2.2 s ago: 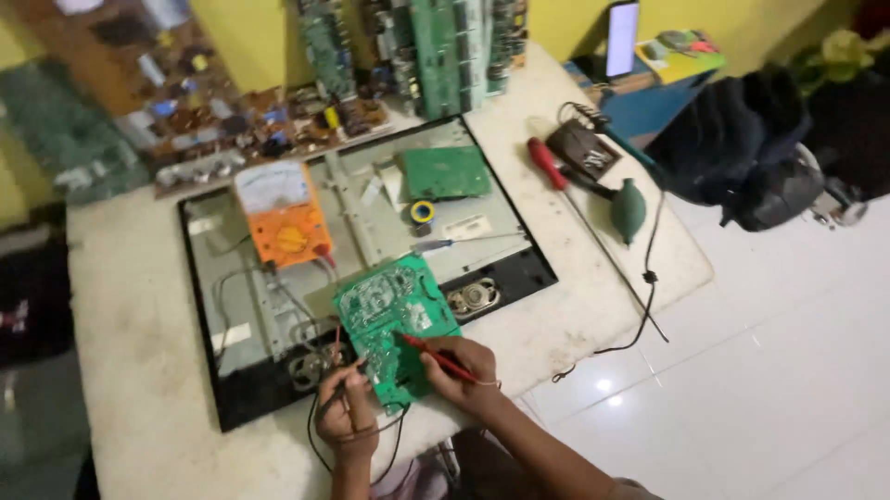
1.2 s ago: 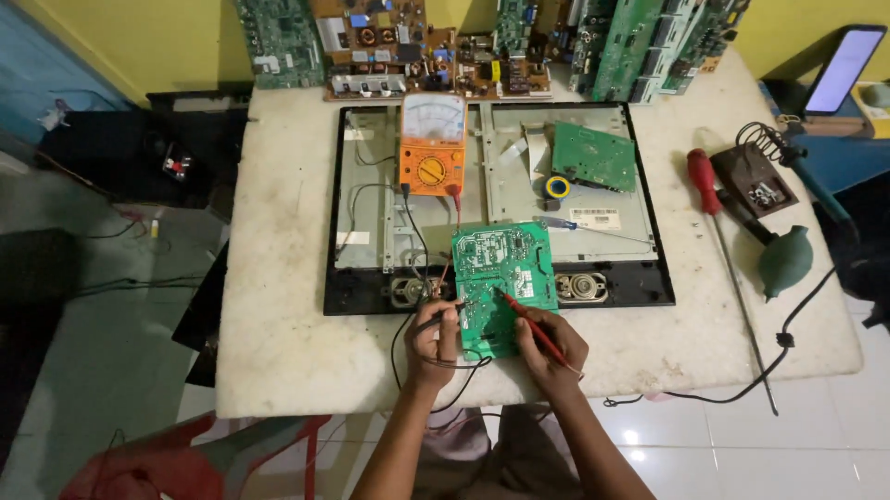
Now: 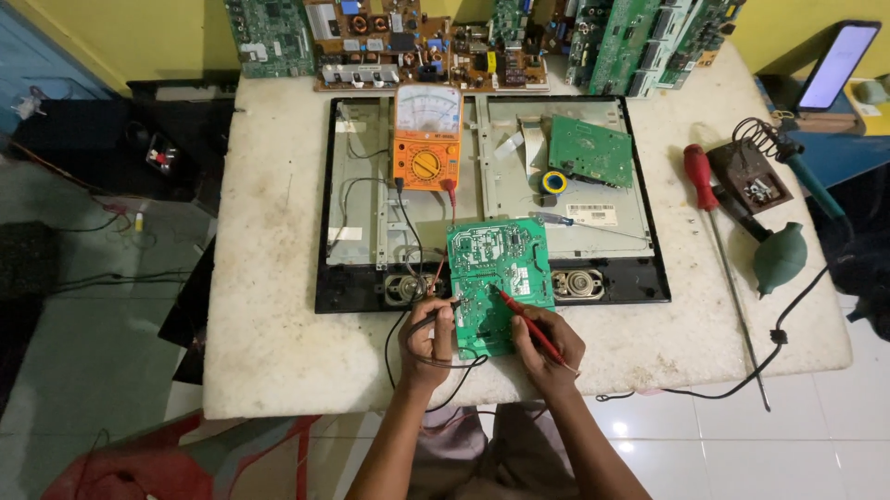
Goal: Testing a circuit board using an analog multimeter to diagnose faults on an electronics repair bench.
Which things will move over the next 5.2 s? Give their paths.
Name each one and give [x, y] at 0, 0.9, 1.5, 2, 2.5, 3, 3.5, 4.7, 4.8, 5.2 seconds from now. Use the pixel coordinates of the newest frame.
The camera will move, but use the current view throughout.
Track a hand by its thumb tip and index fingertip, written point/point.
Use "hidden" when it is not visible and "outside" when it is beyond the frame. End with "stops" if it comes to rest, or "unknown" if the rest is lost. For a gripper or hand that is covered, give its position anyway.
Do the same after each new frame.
right hand: [516, 321]/[527, 316] [520, 319]/[525, 312] [517, 319]/[528, 313] [533, 316]/[536, 309] [536, 319]/[536, 306] [519, 320]/[522, 309] stops

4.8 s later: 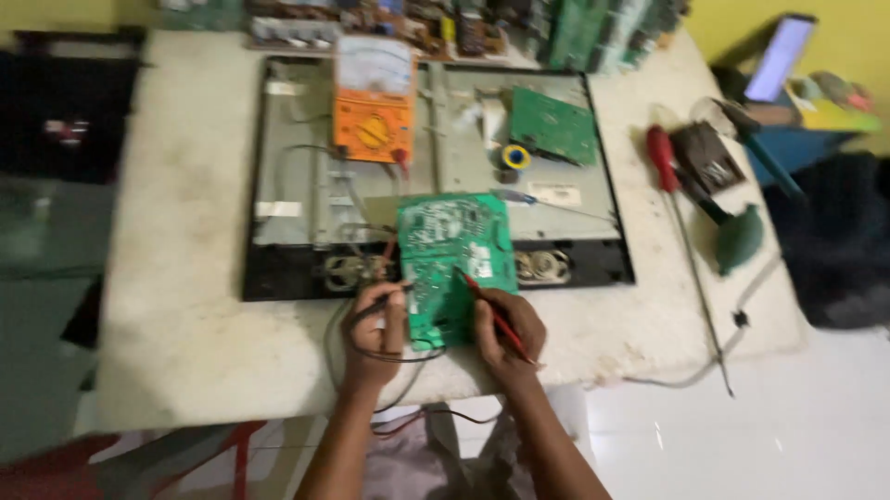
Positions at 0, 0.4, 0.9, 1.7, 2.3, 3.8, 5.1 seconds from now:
red multimeter probe: [498, 318] [497, 316] [496, 315] [499, 316] [497, 314] [481, 299] [483, 300]
black multimeter probe: [375, 304] [380, 304] [378, 304] [378, 306] [381, 261] [410, 281] [410, 279]
left hand: [394, 296]/[397, 295] [400, 293]/[403, 292] [400, 294]/[403, 293] [398, 294]/[399, 292] [412, 244]/[406, 239] [434, 265]/[437, 256] [434, 262]/[434, 250]
right hand: [481, 305]/[484, 292] [479, 303]/[482, 293] [480, 303]/[483, 293] [480, 303]/[484, 294] [485, 302]/[491, 288] [469, 298]/[470, 273] [469, 298]/[470, 278]

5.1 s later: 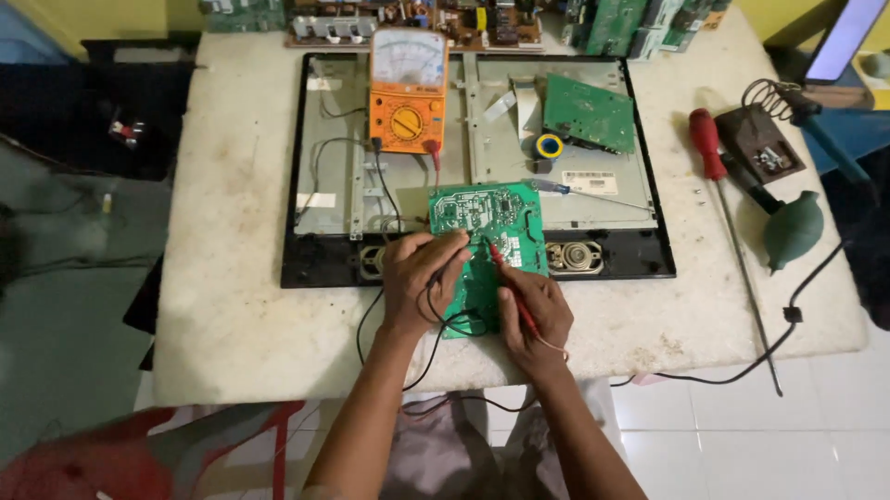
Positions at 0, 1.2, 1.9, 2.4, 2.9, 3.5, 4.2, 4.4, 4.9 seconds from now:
red multimeter probe: [515, 292] [682, 293] [682, 293] [682, 293] [682, 293] [664, 269] [526, 289] [521, 288] [519, 285]
black multimeter probe: [441, 269] [441, 267] [439, 270] [443, 258] [427, 260] [426, 257] [434, 265] stops
left hand: [465, 252]/[466, 240] [462, 254]/[461, 242] [463, 254]/[461, 242] [457, 256]/[458, 241] [447, 251]/[448, 240] [448, 252]/[448, 239] [453, 252]/[454, 243] stops

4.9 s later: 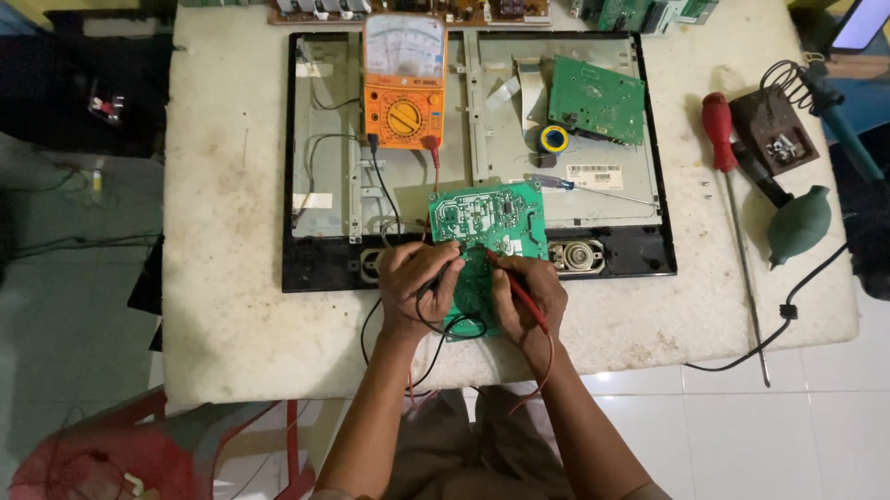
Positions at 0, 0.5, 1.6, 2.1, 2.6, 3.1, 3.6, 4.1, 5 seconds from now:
red multimeter probe: [519, 289] [519, 291] [512, 291] [505, 287] [519, 277] [469, 324] [381, 308] [398, 269] [406, 271]
black multimeter probe: [437, 276] [436, 274] [412, 268] [407, 267] [434, 285] [439, 320] [535, 268] [509, 288] [500, 283]
left hand: [457, 257]/[456, 251] [455, 257]/[455, 253] [431, 255]/[435, 245] [423, 250]/[423, 240] [457, 267]/[454, 258] [466, 301]/[466, 273] [413, 275]/[412, 250] [426, 247]/[418, 230] [432, 250]/[423, 227]
right hand: [499, 272]/[499, 262] [500, 272]/[500, 262] [495, 277]/[496, 266] [489, 278]/[487, 263] [505, 268]/[516, 263] [476, 322]/[457, 300] [530, 261]/[528, 249] [491, 271]/[487, 261] [487, 270]/[488, 255]

